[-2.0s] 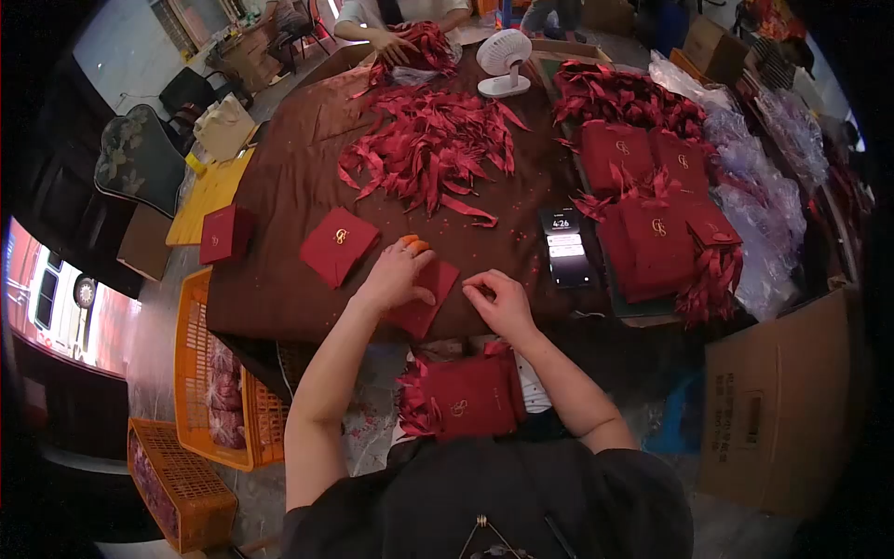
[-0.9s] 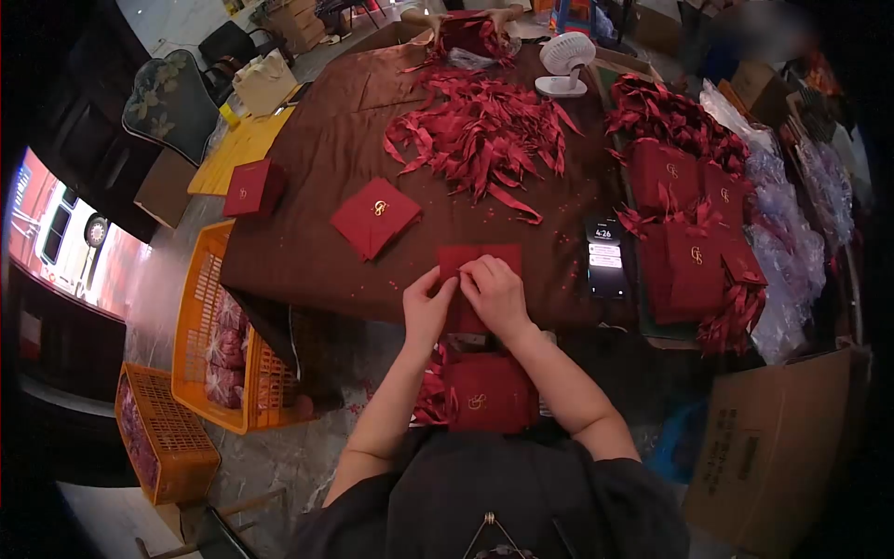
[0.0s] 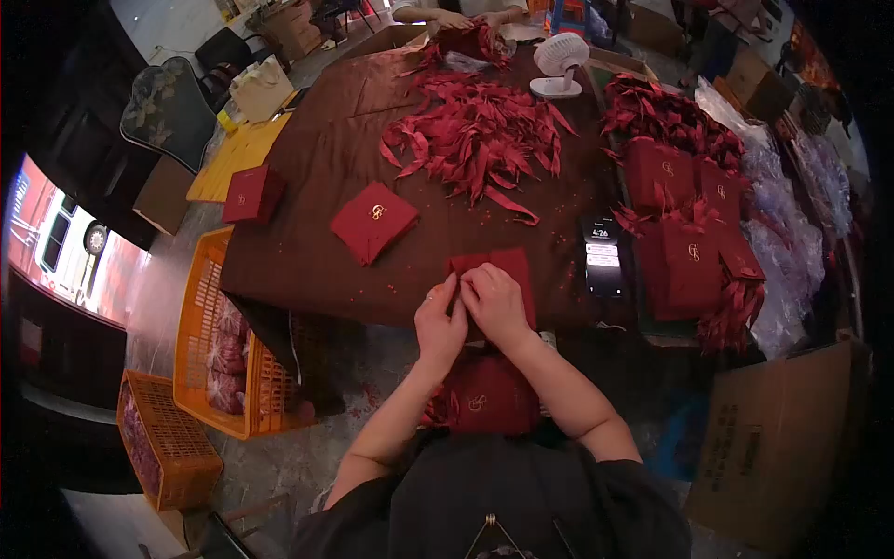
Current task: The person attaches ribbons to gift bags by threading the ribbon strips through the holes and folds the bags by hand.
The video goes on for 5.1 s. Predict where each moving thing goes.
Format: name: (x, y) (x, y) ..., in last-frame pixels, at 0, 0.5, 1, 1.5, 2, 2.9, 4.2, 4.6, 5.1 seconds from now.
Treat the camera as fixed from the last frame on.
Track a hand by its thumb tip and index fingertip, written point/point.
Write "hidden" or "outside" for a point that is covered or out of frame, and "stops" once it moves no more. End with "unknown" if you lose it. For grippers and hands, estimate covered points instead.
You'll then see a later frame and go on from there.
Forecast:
red gift bag with gold logo: (492, 289) (494, 283) (493, 278) (493, 267) stops
red satin ribbon: hidden (492, 299) (475, 262) (482, 271) (484, 255) (473, 242) (461, 258) stops
left hand: (458, 296)/(453, 274) (457, 276)/(454, 263) (407, 264)/(404, 261) (465, 293)/(448, 271) (459, 293)/(444, 274) (458, 290)/(447, 272) (388, 286)/(385, 283) (432, 243)/(433, 229) (446, 263)/(427, 232)
right hand: (465, 285)/(469, 280) (470, 273)/(475, 265) (474, 264)/(486, 253) (487, 271)/(487, 262) (490, 330)/(482, 321) (466, 278)/(467, 272) (476, 288)/(485, 270) stops

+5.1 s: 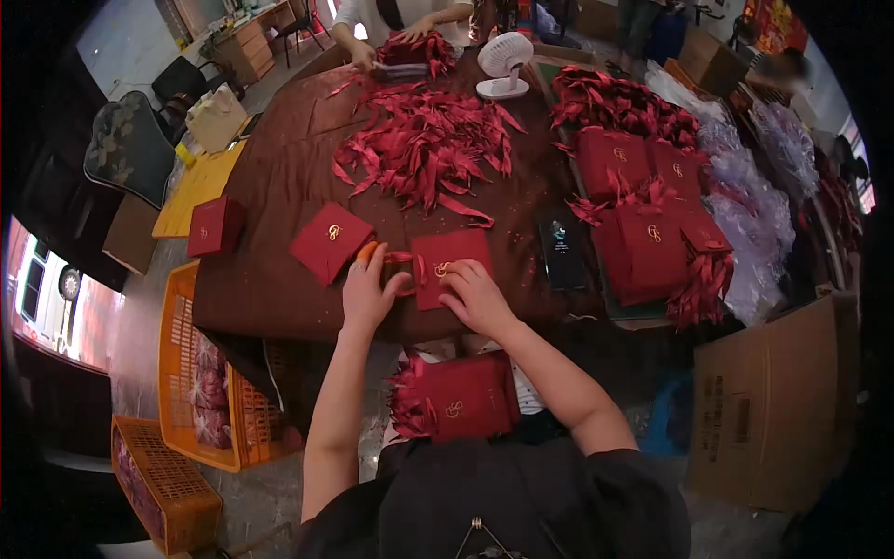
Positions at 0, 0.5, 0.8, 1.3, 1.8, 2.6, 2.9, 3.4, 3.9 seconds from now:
red gift bag with gold logo: (451, 268) (449, 270) (449, 270) (445, 270) (437, 278) (437, 287) (435, 288) (441, 289) (452, 289)
red satin ribbon: (419, 270) (414, 274) (414, 274) (411, 276) (401, 308) (360, 318) hidden hidden hidden
red satin ribbon: (468, 211) (468, 211) (468, 211) (468, 211) (468, 211) (462, 225) (452, 246) hidden hidden
black smartphone: (562, 250) (557, 247) (564, 247) (563, 227) stops
left hand: (405, 274)/(383, 246) (408, 307)/(389, 280) (406, 309)/(389, 282) (398, 297)/(393, 290) (367, 275)/(353, 257) (416, 279)/(395, 263) (407, 278)/(394, 268) (414, 282)/(402, 270) (422, 284)/(412, 270)
right hand: (444, 297)/(446, 283) (537, 286)/(570, 249) (551, 280)/(589, 243) (476, 335)/(462, 285) (467, 262)/(467, 250) (495, 234)/(490, 228) (459, 256)/(454, 244) (420, 274)/(420, 268) (429, 273)/(432, 269)

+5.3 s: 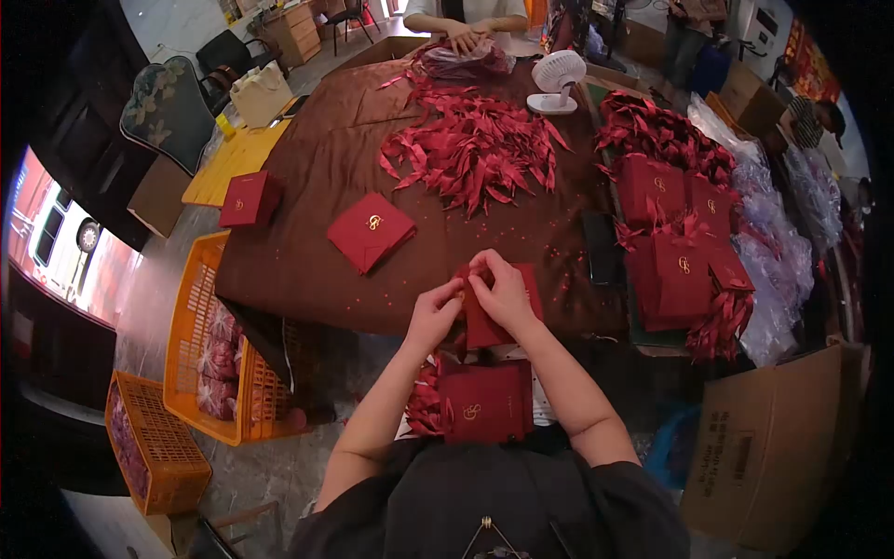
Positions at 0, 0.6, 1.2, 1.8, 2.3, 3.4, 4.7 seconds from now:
red gift bag with gold logo: (501, 305) (507, 314) (510, 316) (494, 299) (482, 276) (497, 271) (489, 270)
red satin ribbon: hidden hidden hidden (450, 324) (438, 307) hidden hidden
red satin ribbon: (472, 274) (472, 268) (483, 281) (472, 264) (478, 269) (469, 252) (463, 265)
left hand: (459, 297)/(462, 279) (472, 300)/(470, 287) (480, 298)/(482, 285) (424, 260)/(422, 259) (422, 271)/(409, 250) (461, 299)/(450, 283) (449, 290)/(450, 279)
right hand: (475, 278)/(475, 269) (489, 296)/(490, 289) (494, 296)/(498, 291) (484, 275)/(495, 260) (480, 253)/(485, 241) (466, 287)/(468, 281) (474, 296)/(461, 276)

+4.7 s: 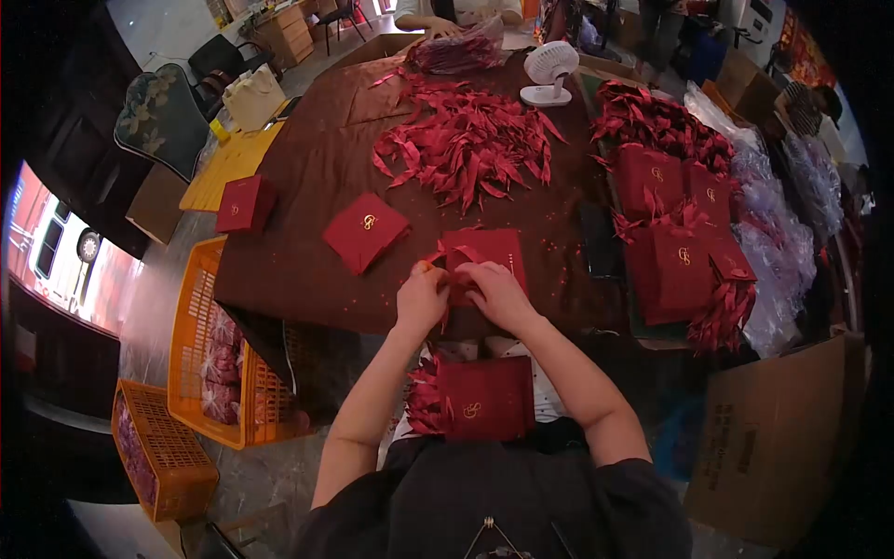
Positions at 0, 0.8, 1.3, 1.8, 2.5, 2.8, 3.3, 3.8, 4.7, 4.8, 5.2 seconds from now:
red gift bag with gold logo: (485, 267) (477, 265) (486, 397) stops
red gift bag with gold logo: (366, 231) (366, 231) (366, 231) (366, 231) (361, 230) (357, 228) (463, 279) (455, 290) (456, 299) (457, 300) (471, 302)
red satin ribbon: (458, 263) (443, 269) (445, 395) (437, 400) (437, 400) (437, 400) hidden hidden hidden hidden hidden
red satin ribbon: hidden hidden hidden hidden (469, 188) (503, 170) (536, 259) (555, 275) (541, 246) stops
left hand: (446, 288)/(446, 276) (373, 299)/(370, 297) (460, 432)/(475, 394) (378, 280)/(361, 256) (364, 269)/(356, 250) (345, 266)/(341, 247) (447, 324)/(452, 305) (482, 306)/(508, 279) (434, 280)/(431, 267) (437, 283)/(433, 269) (442, 293)/(433, 275)
right hand: (470, 293)/(457, 273) (477, 299)/(494, 252) (512, 445)/(498, 416) (500, 309)/(499, 297) (467, 211)/(464, 204) (527, 174)/(522, 167) (595, 235)/(586, 219) (656, 280)/(659, 262) (464, 267)/(466, 259) (454, 275)/(456, 267) (452, 290)/(452, 282)

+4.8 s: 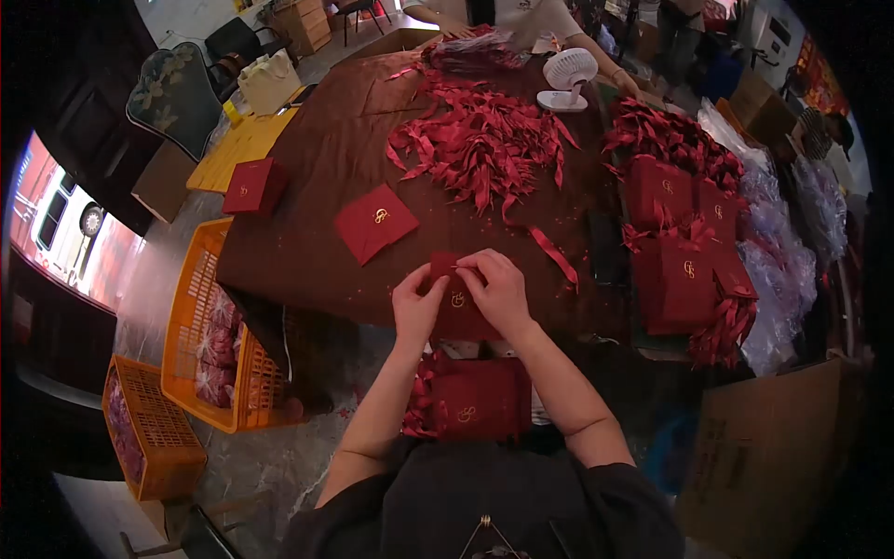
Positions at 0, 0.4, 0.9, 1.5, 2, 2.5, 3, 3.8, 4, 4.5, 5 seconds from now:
red gift bag with gold logo: (464, 296) (478, 299) (484, 301) (486, 299) (486, 300) stops
left hand: (444, 278)/(442, 264) (449, 288)/(442, 269) (456, 295)/(448, 278) (457, 295)/(449, 277) (456, 295)/(449, 278) (455, 300)/(449, 282) (456, 296)/(447, 280) (453, 306)/(447, 293) (452, 301)/(448, 288) (446, 298)/(446, 293) (454, 304)/(452, 292)
right hand: (463, 271)/(466, 263) (460, 285)/(461, 277) (467, 286)/(471, 281) (469, 286)/(472, 282) (466, 292)/(469, 287) (464, 294)/(468, 290) (469, 293)/(474, 288) (462, 299)/(466, 295) stops

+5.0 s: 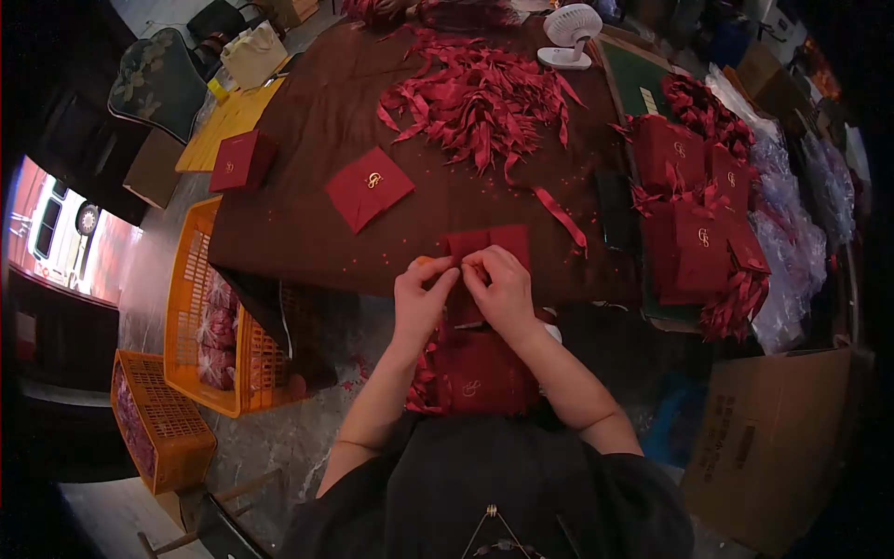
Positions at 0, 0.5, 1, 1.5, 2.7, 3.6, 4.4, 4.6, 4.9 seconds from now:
red gift bag with gold logo: (487, 274) (474, 277) (478, 261) (481, 265) (496, 242) (480, 258) (490, 260) (496, 262) (501, 268)
left hand: (455, 273)/(452, 259) (446, 264)/(448, 246) (446, 258)/(424, 243) (440, 263)/(429, 259) (440, 249)/(413, 223) (460, 246)/(454, 229) (464, 258)/(462, 241) (466, 260)/(463, 241) (470, 265)/(463, 244)
right hand: (467, 268)/(471, 263) (485, 254)/(488, 246) (515, 235)/(515, 235) (519, 252)/(520, 250) (527, 256)/(529, 254) (501, 249)/(504, 243) (478, 256)/(484, 250) stops

